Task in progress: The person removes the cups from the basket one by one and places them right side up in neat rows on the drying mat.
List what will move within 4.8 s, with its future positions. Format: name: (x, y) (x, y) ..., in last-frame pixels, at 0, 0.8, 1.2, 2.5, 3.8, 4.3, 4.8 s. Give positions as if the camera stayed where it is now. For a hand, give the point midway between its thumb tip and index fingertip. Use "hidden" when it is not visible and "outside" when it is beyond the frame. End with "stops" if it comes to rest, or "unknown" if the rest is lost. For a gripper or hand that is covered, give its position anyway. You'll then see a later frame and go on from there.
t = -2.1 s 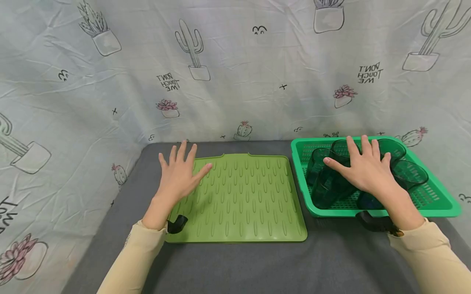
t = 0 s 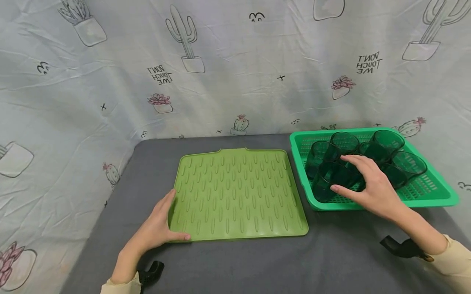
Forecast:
dark green translucent cup: (326, 184) (326, 184) (326, 184) (330, 184) (275, 162) (205, 170) (199, 159)
right hand: (338, 175) (332, 179) (330, 179) (328, 178) (272, 156) (200, 159) (194, 151)

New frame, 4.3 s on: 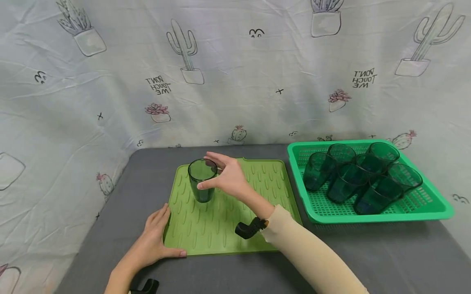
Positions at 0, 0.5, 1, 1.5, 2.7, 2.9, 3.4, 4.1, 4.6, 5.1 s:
dark green translucent cup: (202, 180) (196, 168) (191, 168) stops
right hand: (197, 168) (191, 159) (185, 161) (186, 161) (187, 161) (187, 161) (189, 162) (201, 163) (226, 164) (263, 169)

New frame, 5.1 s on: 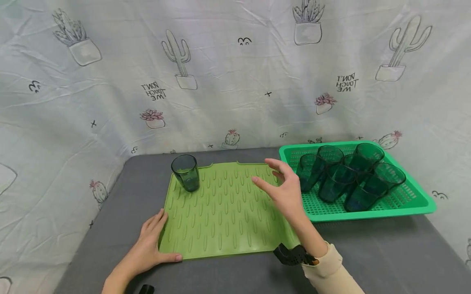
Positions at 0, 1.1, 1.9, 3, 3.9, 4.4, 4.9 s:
right hand: (257, 169) (370, 177) (375, 186) (367, 187) (365, 189) (371, 189) (370, 187)

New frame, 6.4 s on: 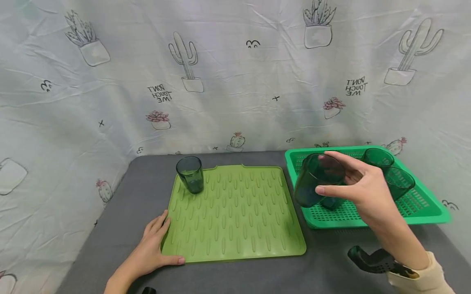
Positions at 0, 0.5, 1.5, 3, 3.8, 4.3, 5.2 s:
dark green translucent cup: (318, 180) (261, 176) (228, 171) (215, 172) stops
right hand: (321, 172) (259, 169) (225, 165) (211, 165) stops

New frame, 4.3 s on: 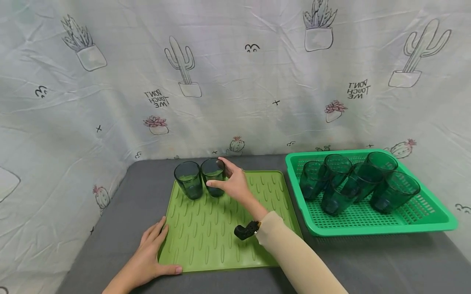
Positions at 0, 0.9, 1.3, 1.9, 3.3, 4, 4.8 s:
right hand: (209, 169) (211, 169) (219, 167) (236, 172) (327, 187) (347, 186) (341, 188)

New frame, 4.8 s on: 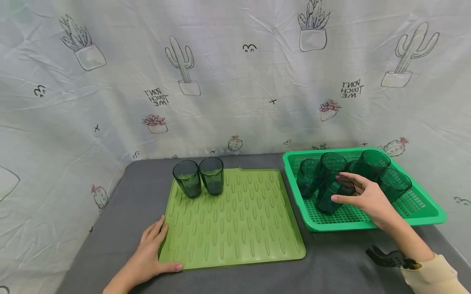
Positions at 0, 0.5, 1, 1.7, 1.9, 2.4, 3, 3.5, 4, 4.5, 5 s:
dark green translucent cup: (335, 194) (335, 195) (335, 195) (335, 195) (336, 195) (337, 196) (340, 191) (339, 185) (332, 171) (296, 174) (256, 179)
right hand: (337, 185) (337, 186) (337, 186) (338, 185) (338, 186) (337, 187) (345, 183) (347, 176) (338, 167) (300, 167) (255, 172)

